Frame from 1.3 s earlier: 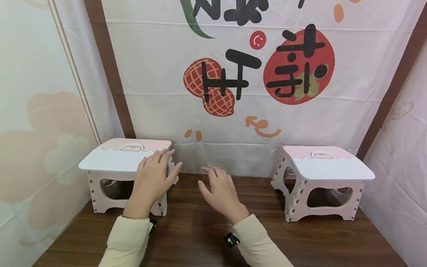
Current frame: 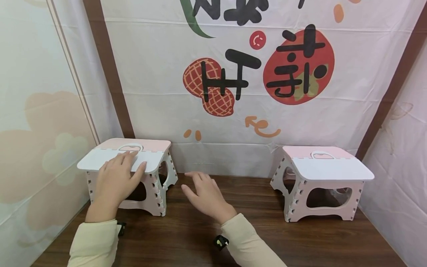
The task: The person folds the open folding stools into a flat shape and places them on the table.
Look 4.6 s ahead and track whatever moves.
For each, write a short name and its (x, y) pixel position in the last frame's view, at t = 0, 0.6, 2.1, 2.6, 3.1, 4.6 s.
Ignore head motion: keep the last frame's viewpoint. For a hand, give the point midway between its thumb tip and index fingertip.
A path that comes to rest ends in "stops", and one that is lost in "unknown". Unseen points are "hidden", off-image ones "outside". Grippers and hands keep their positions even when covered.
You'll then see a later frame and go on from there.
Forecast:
left hand: (133, 158) (119, 157) (83, 157) (77, 159) (77, 163) (81, 162)
right hand: (175, 179) (169, 179) (160, 171) (160, 172) (152, 171) (146, 163)

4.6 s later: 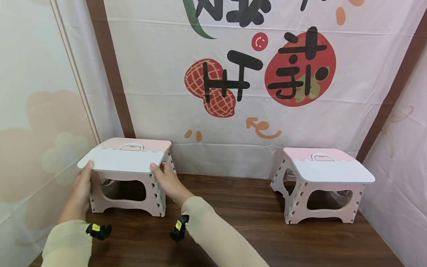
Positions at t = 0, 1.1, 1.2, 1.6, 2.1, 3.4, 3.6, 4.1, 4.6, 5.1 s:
pink and white folding stool: (125, 171) (126, 170) (126, 171) (129, 171) (131, 172) (137, 172) (139, 172) (143, 173) (146, 173) (148, 173)
left hand: (82, 162) (82, 162) (82, 162) (85, 161) (89, 161) (95, 161) (97, 161) (102, 162) (104, 162) (107, 162)
right hand: (147, 163) (148, 163) (148, 164) (149, 165) (151, 166) (157, 166) (159, 166) (163, 167) (166, 166) (168, 167)

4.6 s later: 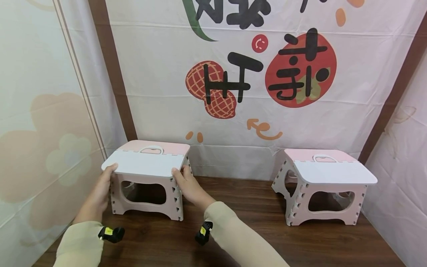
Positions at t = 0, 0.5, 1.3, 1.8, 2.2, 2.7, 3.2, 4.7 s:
pink and white folding stool: (147, 174) (149, 173) (156, 174) (161, 173) (165, 174) (168, 173) (172, 174) (187, 175)
left hand: (106, 163) (109, 163) (116, 163) (123, 163) (127, 162) (130, 163) (134, 163) (149, 164)
right hand: (167, 167) (169, 168) (176, 168) (182, 169) (185, 168) (189, 169) (193, 169) (208, 170)

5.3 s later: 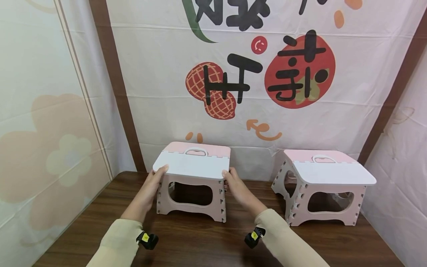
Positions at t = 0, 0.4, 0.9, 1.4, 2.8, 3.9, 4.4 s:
pink and white folding stool: (192, 176) (196, 176) (201, 176) (206, 177) (218, 178) (225, 178) (227, 178)
left hand: (155, 165) (159, 165) (165, 166) (169, 166) (183, 169) (192, 171) (194, 171)
right hand: (214, 170) (218, 170) (224, 170) (229, 171) (242, 172) (250, 170) (252, 169)

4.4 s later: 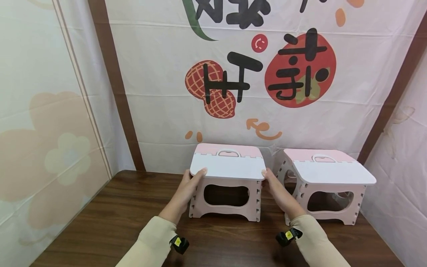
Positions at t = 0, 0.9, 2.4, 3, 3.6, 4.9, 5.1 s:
left hand: (193, 170) (194, 170) (191, 168) (188, 170) (189, 177) (193, 191) (194, 192)
right hand: (252, 169) (254, 168) (256, 170) (256, 176) (253, 185) (247, 197) (247, 197)

